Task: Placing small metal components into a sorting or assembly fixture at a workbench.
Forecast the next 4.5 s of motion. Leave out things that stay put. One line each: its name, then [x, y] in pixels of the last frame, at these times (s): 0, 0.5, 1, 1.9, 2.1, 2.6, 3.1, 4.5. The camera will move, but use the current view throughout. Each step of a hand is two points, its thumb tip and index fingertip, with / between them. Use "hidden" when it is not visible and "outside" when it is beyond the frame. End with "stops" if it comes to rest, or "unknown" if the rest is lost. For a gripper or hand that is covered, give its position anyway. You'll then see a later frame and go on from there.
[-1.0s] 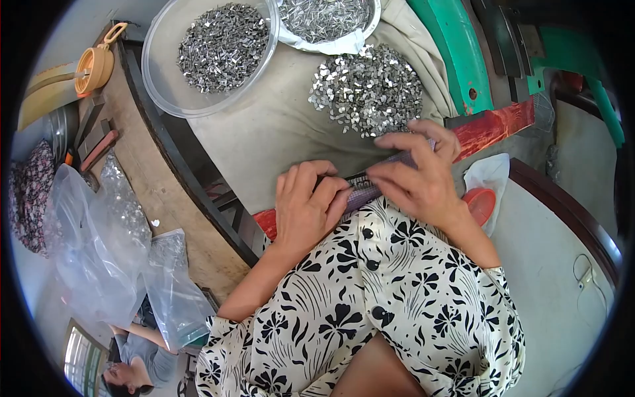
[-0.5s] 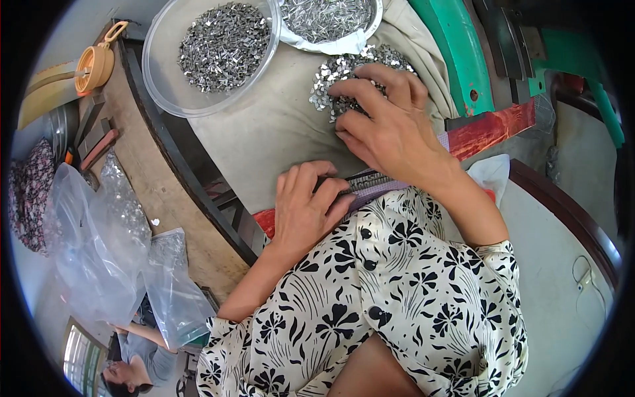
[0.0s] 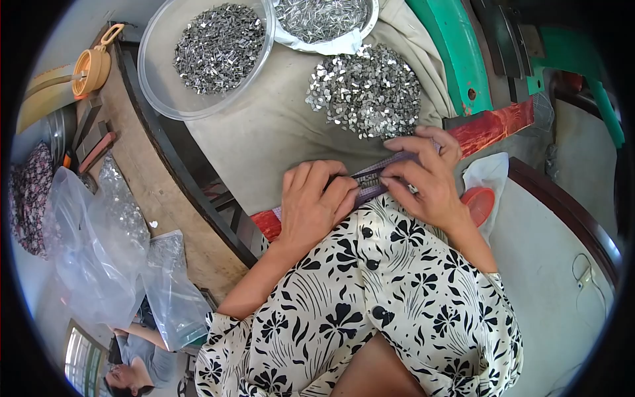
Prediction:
left hand: [352, 194]/[349, 183] [346, 199]/[343, 181] [338, 202]/[334, 187] [351, 197]/[353, 186] [350, 195]/[355, 185] [322, 164]/[320, 156] [328, 167]/[324, 159] [345, 197]/[341, 186]
right hand: [389, 180]/[390, 174] [380, 187]/[379, 178] [370, 148]/[367, 142] [385, 178]/[384, 168] [384, 155]/[382, 146] [381, 148]/[378, 143] [368, 155]/[368, 150] [372, 157]/[364, 151]

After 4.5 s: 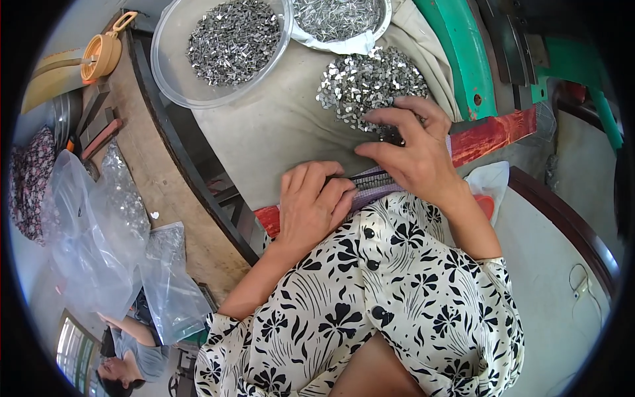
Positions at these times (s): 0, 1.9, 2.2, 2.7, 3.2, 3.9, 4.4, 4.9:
narrow dark metal fixture strip: [363, 182] [368, 179] [372, 179] [379, 179] [370, 182] [360, 183] stops
left hand: [349, 196]/[346, 185] [369, 193]/[377, 179] [363, 192]/[360, 176] [372, 195]/[374, 176] [364, 196]/[362, 174] [322, 203]/[319, 187] [322, 202]/[319, 191] [329, 205]/[323, 183]
right hand: [377, 157]/[370, 151] [397, 155]/[399, 148] [383, 149]/[389, 143] [397, 160]/[397, 153] [394, 189]/[393, 182] [390, 146]/[391, 139] [398, 158]/[397, 150] [399, 188]/[395, 177]

